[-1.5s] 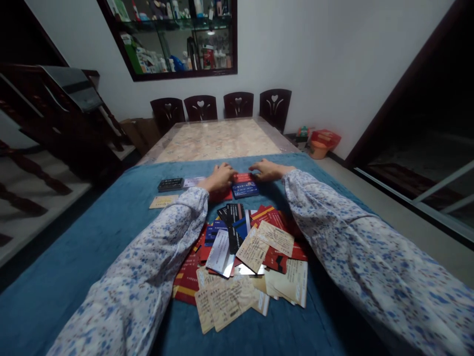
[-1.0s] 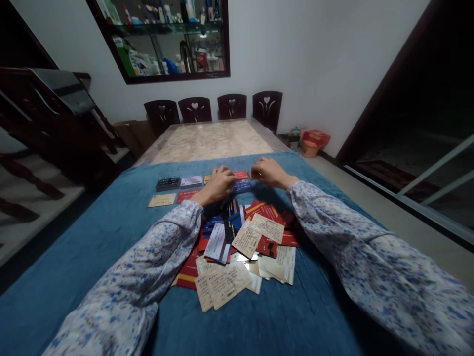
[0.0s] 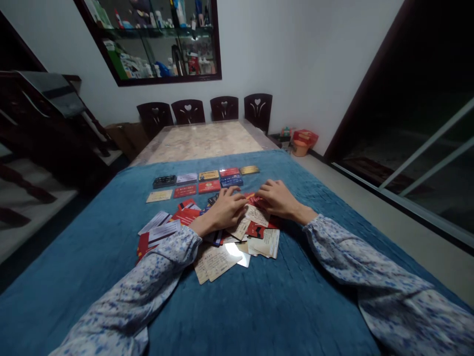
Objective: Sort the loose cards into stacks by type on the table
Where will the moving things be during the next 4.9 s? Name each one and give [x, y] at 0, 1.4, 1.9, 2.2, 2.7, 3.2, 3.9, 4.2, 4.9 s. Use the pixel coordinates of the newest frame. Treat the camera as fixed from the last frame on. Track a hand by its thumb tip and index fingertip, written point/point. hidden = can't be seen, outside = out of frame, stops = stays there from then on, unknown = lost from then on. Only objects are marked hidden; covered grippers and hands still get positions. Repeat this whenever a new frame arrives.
beige printed card: [256, 216] [255, 215] [255, 213] [255, 209] [255, 203] [255, 201] [254, 199] stops
left hand: [247, 209]/[249, 208] [246, 220]/[249, 219] [247, 216]/[249, 217] [244, 209]/[250, 209] [238, 205]/[251, 199] [239, 204]/[249, 196] [238, 204]/[248, 193] stops
right hand: [257, 201]/[256, 200] [260, 225]/[261, 217] [263, 218]/[260, 218] [263, 208]/[263, 212] [267, 202]/[257, 198] [266, 203]/[258, 196] [262, 204]/[256, 192] [264, 202]/[258, 191] [260, 203]/[256, 191]

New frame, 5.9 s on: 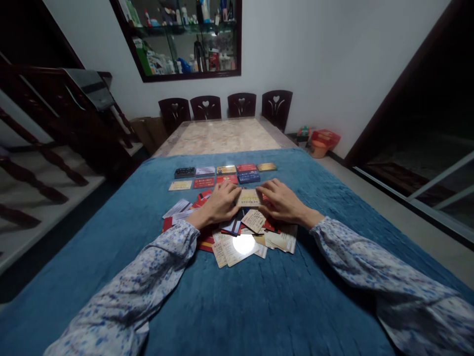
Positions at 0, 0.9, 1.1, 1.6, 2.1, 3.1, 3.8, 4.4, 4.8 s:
beige printed card: [249, 198] [204, 194] [196, 192] [184, 188] [180, 186] stops
left hand: [238, 206]/[244, 192] [197, 202]/[202, 191] [189, 200]/[194, 188] [177, 195]/[183, 185] [173, 193]/[179, 185] [173, 193]/[178, 190] [173, 193]/[177, 192] [173, 203]/[178, 196] [175, 211]/[181, 204]
right hand: [258, 206]/[253, 192] [217, 200]/[215, 192] [209, 197]/[208, 192] [196, 194]/[197, 188] [191, 191]/[193, 188] [192, 188]/[192, 187] [191, 187]/[192, 186] [194, 193]/[191, 188] [195, 206]/[191, 201]

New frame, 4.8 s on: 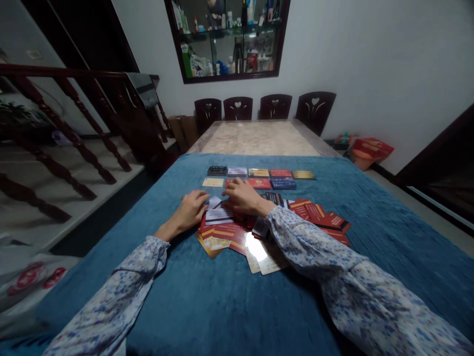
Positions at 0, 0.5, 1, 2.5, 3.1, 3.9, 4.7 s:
left hand: [206, 205]/[212, 199] [210, 217]/[216, 209] [211, 225]/[216, 217] [206, 212]/[212, 212] [205, 212]/[214, 203] [210, 216]/[215, 200] [210, 216]/[214, 201]
right hand: [226, 203]/[222, 197] [228, 217]/[224, 207] [227, 225]/[225, 213] [227, 207]/[224, 209] [231, 208]/[223, 200] [230, 213]/[224, 200] [230, 216]/[228, 203]

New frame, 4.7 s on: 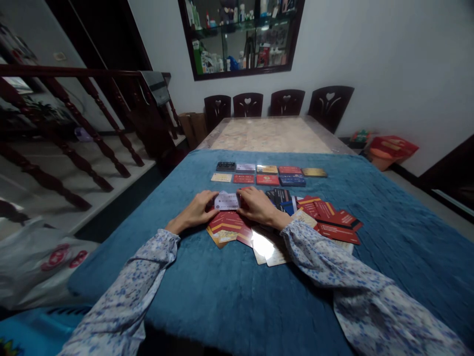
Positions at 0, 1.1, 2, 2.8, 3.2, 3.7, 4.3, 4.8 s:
lavender card with magnetic stripe: [227, 202] [235, 194] [244, 174] [246, 167] stops
left hand: [218, 209]/[222, 195] [227, 201]/[230, 192] [236, 181]/[238, 174] [238, 173]/[239, 167] [237, 172]/[238, 169] [238, 171]/[238, 171] [237, 171]/[241, 170] [234, 170]/[240, 166]
right hand: [237, 210]/[236, 197] [244, 205]/[244, 193] [252, 182]/[252, 176] [253, 174]/[252, 167] [252, 173]/[252, 168] [252, 173]/[252, 169] [251, 173]/[251, 169] [253, 171]/[251, 163]

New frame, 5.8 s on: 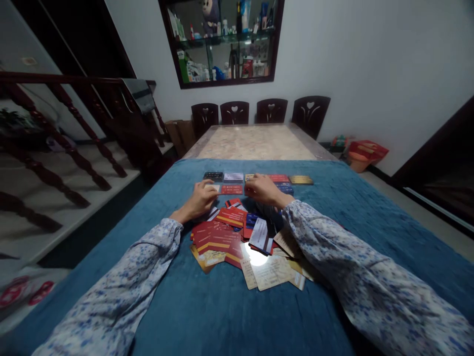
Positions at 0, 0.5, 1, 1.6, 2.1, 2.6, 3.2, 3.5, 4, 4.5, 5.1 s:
red card with yellow stripe: [231, 218] [231, 218] [229, 217] [228, 217] [227, 217] [225, 218] [224, 215] [224, 212] [225, 210] stops
left hand: [215, 198]/[221, 198] [218, 211]/[223, 210] [221, 218]/[228, 215] [218, 220]/[228, 213] [219, 221]/[226, 216] [217, 221]/[222, 219] [210, 214]/[219, 212] [211, 212]/[221, 207] [211, 211]/[220, 203] [214, 214]/[220, 203] [215, 214]/[221, 199]
right hand: [246, 191]/[246, 194] [243, 206]/[242, 206] [235, 222]/[237, 215] [235, 226]/[238, 217] [235, 224]/[237, 219] [234, 224]/[233, 221] [238, 215]/[232, 214] [240, 210]/[233, 208] [241, 208]/[235, 201] [239, 213]/[234, 202] [238, 211]/[234, 201]

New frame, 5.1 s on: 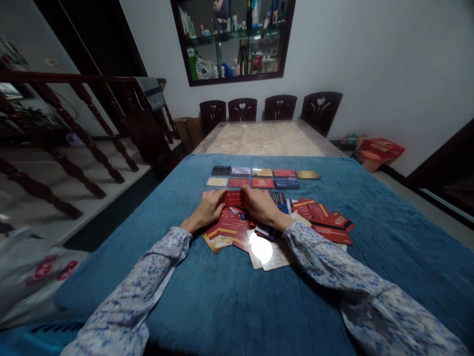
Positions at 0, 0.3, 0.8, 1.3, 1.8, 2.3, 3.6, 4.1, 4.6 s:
red card with yellow stripe: [233, 199] [234, 198] [234, 198] [234, 199] [237, 197] [249, 192] [280, 172] stops
left hand: [222, 204]/[229, 191] [224, 205]/[229, 191] [225, 206]/[229, 191] [225, 207]/[228, 196] [228, 205]/[230, 193] [240, 200]/[242, 190] [271, 178]/[270, 172] stops
right hand: [244, 202]/[241, 192] [245, 204]/[241, 188] [245, 204]/[241, 192] [245, 206]/[243, 196] [246, 204]/[245, 192] [258, 201]/[257, 191] [291, 177]/[288, 173] stops

